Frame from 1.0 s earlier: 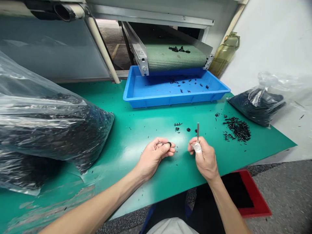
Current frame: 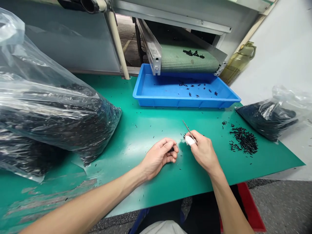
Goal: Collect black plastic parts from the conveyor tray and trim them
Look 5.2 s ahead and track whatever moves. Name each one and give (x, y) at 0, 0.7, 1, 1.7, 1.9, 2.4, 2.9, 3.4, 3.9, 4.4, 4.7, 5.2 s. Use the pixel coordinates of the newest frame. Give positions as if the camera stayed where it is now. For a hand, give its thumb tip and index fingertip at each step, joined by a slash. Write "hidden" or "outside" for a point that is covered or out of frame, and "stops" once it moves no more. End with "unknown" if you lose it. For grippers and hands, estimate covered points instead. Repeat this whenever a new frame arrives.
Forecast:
thin metal trimming tool with white taped grip: (190, 133) (192, 143) (199, 152) (220, 175) (218, 176) (220, 171) hidden hidden hidden (227, 189) (225, 184) hidden
small round black plastic part: (185, 137) (177, 145) (178, 146) (180, 148) (180, 148) (181, 153) (175, 147) (168, 147) hidden hidden hidden hidden
small round black plastic part: hidden (185, 175) (185, 175) (185, 175) (185, 175) (185, 175) (185, 175) (185, 175) (188, 160) (182, 154) (183, 156) (176, 149)
left hand: (174, 141)/(176, 146) (176, 144)/(178, 144) (177, 145)/(178, 146) (179, 145)/(183, 149) (180, 146)/(183, 149) (181, 149)/(184, 153) (177, 144)/(179, 147) (171, 142)/(174, 141) (187, 154)/(187, 157) (184, 153)/(184, 153) (184, 154)/(184, 153) (181, 147)/(179, 146)
right hand: (189, 139)/(186, 141) (196, 153)/(187, 145) (195, 162)/(183, 150) (191, 158)/(181, 154) (190, 158)/(181, 159) (192, 158)/(186, 164) (182, 155)/(173, 153) (198, 169)/(189, 164) (195, 164)/(188, 162) (197, 166)/(185, 156) (195, 164)/(185, 158) (192, 159)/(184, 155)

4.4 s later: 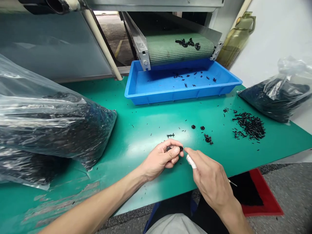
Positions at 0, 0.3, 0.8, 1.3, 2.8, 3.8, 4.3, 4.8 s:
thin metal trimming tool with white taped grip: (230, 181) (228, 176) hidden hidden hidden hidden (232, 164) (222, 195)
small round black plastic part: (180, 149) (182, 150) (174, 145) hidden hidden hidden hidden hidden
small round black plastic part: (194, 127) (194, 127) (194, 127) (180, 145) (176, 147) hidden hidden hidden
small round black plastic part: (202, 128) (202, 128) (202, 128) (202, 128) (202, 128) (179, 147) (182, 151) (179, 149)
left hand: (181, 148)/(182, 148) (181, 149)/(183, 148) (177, 142)/(176, 141) (177, 140)/(177, 145) (179, 144)/(178, 146) (179, 144)/(178, 152) (182, 150)/(181, 156) (183, 149)/(180, 154)
right hand: (197, 160)/(184, 150) (195, 158)/(184, 153) (192, 153)/(184, 150) (193, 145)/(181, 142) (185, 155)/(180, 162) (194, 157)/(179, 146) (200, 156)/(189, 158) (189, 158)/(181, 159)

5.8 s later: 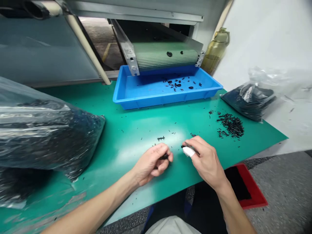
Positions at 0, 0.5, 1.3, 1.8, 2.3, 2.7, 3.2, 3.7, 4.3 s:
small round black plastic part: (184, 146) (168, 152) (166, 150) (166, 150) (160, 151) hidden hidden hidden hidden
left hand: (169, 145)/(168, 154) (169, 148)/(172, 151) (169, 149)/(167, 150) (168, 148)/(167, 149) (160, 146)/(161, 146) (111, 138)/(109, 144) unknown
right hand: (192, 148)/(182, 145) (183, 157)/(173, 154) (176, 161)/(168, 160) (184, 158)/(175, 152) (186, 157)/(179, 153) (183, 158)/(177, 154) (183, 158)/(177, 156) (184, 159)/(176, 157) (186, 153)/(178, 155)

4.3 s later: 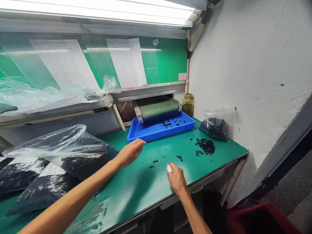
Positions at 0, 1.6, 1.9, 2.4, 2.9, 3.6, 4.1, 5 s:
left hand: (141, 146)/(144, 144) (135, 176)/(137, 171) (135, 176)/(138, 174) (135, 178)/(138, 174) (136, 175)/(138, 171) (136, 174)/(138, 170) (136, 172)/(138, 170) (77, 196)/(79, 195)
right hand: (171, 168)/(167, 171) (183, 145)/(180, 146) (182, 145)/(181, 147) (182, 143)/(180, 146) (183, 143)/(180, 145) (183, 145)/(181, 147) (183, 145)/(181, 146) (167, 147)/(164, 151)

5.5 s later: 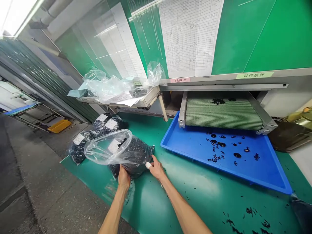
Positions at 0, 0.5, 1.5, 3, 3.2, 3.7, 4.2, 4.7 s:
thin metal trimming tool with white taped grip: hidden (161, 167) hidden (213, 192) (216, 194) (220, 196) (219, 195) (218, 193)
large open clear bag of black parts: (128, 153) (142, 139) (147, 140) stops
round black plastic disc: (237, 155) (237, 155) (237, 155) hidden (234, 148) (216, 174) (212, 175) (209, 166)
left hand: (122, 160)/(127, 155) (138, 150)/(138, 145) unknown
right hand: (147, 164)/(151, 155) (155, 149)/(157, 147) (211, 203)/(201, 189) (244, 158)/(231, 151) (241, 155)/(228, 148) (218, 176)/(213, 171) (228, 157)/(219, 153) (225, 145)/(219, 141)

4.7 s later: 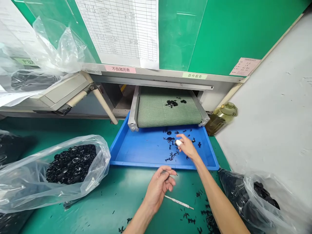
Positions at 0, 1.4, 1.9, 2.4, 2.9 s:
round black plastic disc: hidden (168, 142) (166, 153) hidden hidden
round black plastic disc: (170, 139) (163, 148) hidden hidden hidden
round black plastic disc: (169, 133) (169, 133) (169, 133) (168, 132) (164, 143)
left hand: (170, 169)/(169, 170) (165, 141)/(164, 143) (169, 146)/(166, 150) (164, 142)/(164, 143) (164, 141)/(164, 143)
right hand: (179, 144)/(174, 140) (172, 142)/(167, 137) (169, 151)/(168, 149) (168, 135)/(167, 133) (168, 142)/(163, 139)

